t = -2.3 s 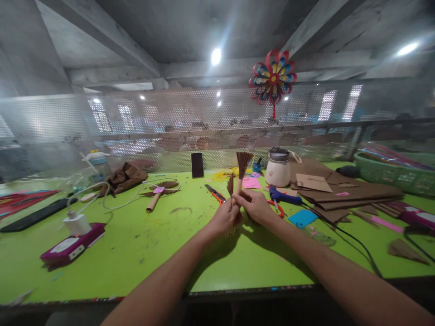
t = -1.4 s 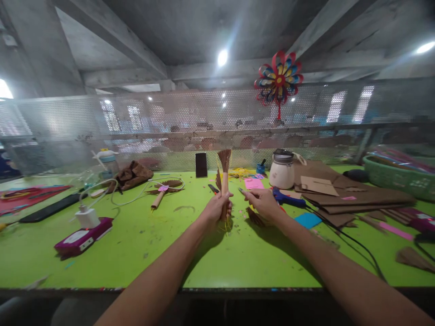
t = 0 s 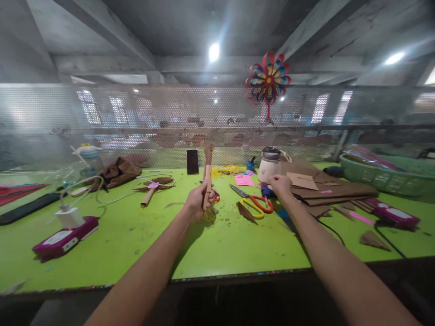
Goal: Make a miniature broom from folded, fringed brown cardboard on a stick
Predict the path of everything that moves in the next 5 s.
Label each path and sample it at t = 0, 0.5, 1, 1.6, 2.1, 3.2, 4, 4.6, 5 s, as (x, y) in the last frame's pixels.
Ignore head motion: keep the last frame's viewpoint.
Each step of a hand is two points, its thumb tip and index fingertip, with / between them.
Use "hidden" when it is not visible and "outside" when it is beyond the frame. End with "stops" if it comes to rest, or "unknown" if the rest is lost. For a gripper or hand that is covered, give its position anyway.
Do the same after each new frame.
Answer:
blue hot glue gun: (268, 190) (265, 190) (260, 185) (238, 168) (233, 179) (232, 188) (229, 191) (228, 192) (234, 187)
red paper cutout with yellow star: hidden hidden hidden (227, 171) (221, 180) (218, 188) (219, 194) hidden hidden
right hand: (270, 179)/(269, 181) (269, 195)/(269, 191) (266, 190)/(266, 190) (252, 177)/(248, 182) (247, 182)/(243, 190) (238, 193)/(238, 194) (234, 196)/(236, 198) (232, 197)/(233, 201) (236, 191)/(240, 199)

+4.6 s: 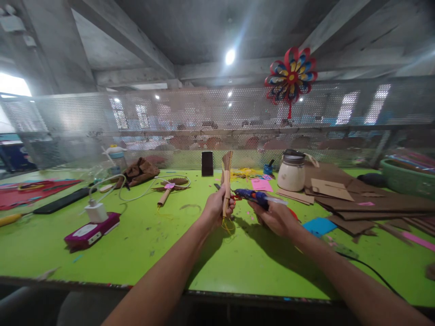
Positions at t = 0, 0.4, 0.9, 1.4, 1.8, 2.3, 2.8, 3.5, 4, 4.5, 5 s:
miniature cardboard broom: (226, 186) (227, 183) (230, 182) (229, 182) (232, 181) stops
blue hot glue gun: (256, 197) (262, 192) (274, 182) (274, 182) (268, 187) stops
left hand: (227, 186)/(233, 197) (227, 185)/(232, 196) (227, 186)/(234, 193) (227, 185)/(235, 188) (229, 185)/(239, 188) (230, 184)/(240, 189) (236, 188)/(235, 192) (237, 196)/(235, 193) (237, 196)/(238, 192) (237, 194)/(239, 189) (237, 194)/(240, 189)
right hand: (251, 202)/(252, 207) (256, 196)/(259, 204) (268, 185)/(271, 194) (270, 184)/(265, 195) (265, 189)/(260, 199) (265, 189)/(261, 199) (265, 190)/(261, 200) stops

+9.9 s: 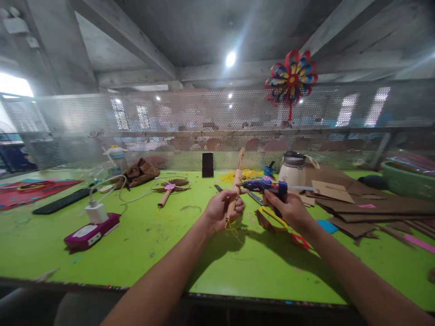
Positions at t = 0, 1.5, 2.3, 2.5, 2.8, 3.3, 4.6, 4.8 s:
miniature cardboard broom: (237, 182) (229, 185) (238, 185) (239, 187) (239, 186) (221, 181) (248, 188) (249, 189)
blue hot glue gun: (269, 187) (279, 204) stops
fringed brown cardboard piece: (264, 220) (267, 219) (249, 205) (248, 207) (249, 207) (249, 197) (266, 181) (268, 181)
left hand: (236, 194)/(243, 192) (234, 196)/(236, 191) (243, 202)/(243, 196) (246, 204)/(243, 200) (246, 204)/(243, 199) (233, 194)/(230, 190) (245, 202)/(249, 204) (247, 203)/(250, 205)
right hand: (265, 193)/(267, 204) (268, 202)/(271, 204) (244, 208)/(246, 213) (241, 209)/(245, 213) (242, 211)/(243, 210) (245, 197)/(246, 197) (258, 191)/(257, 190) (259, 190)/(258, 191)

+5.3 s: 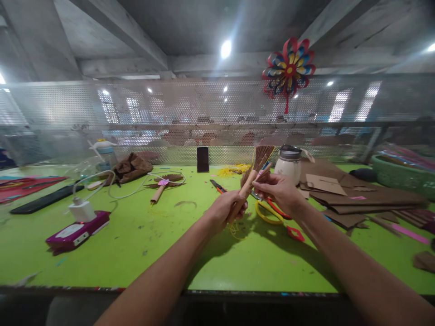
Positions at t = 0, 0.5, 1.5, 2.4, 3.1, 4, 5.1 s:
miniature cardboard broom: (247, 184) (247, 184) (246, 182) (243, 179) (239, 177) (234, 174) (232, 175)
fringed brown cardboard piece: (263, 175) (262, 176) (258, 178) (255, 188) (249, 195) (246, 195) (244, 191)
left hand: (244, 200)/(248, 201) (244, 198)/(248, 201) (249, 194)/(245, 205) (243, 191)/(243, 201) (239, 191)/(238, 198) (234, 189)/(233, 197) (232, 191)/(231, 195)
right hand: (254, 185)/(255, 186) (251, 185)/(252, 185) (248, 187)/(250, 188) (246, 193)/(246, 193) (243, 198)/(239, 199) (243, 199)/(237, 192) (240, 196)/(239, 191)

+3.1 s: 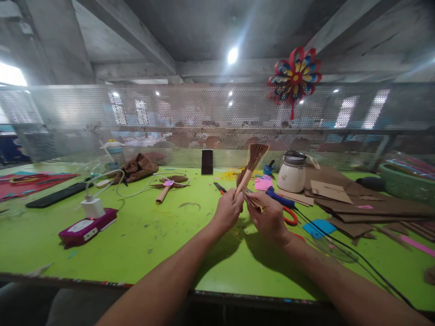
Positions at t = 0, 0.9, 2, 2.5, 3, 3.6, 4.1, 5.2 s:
fringed brown cardboard piece: (254, 198) (251, 198) (249, 194) (247, 192) (246, 193) (247, 194) (247, 193) (257, 184)

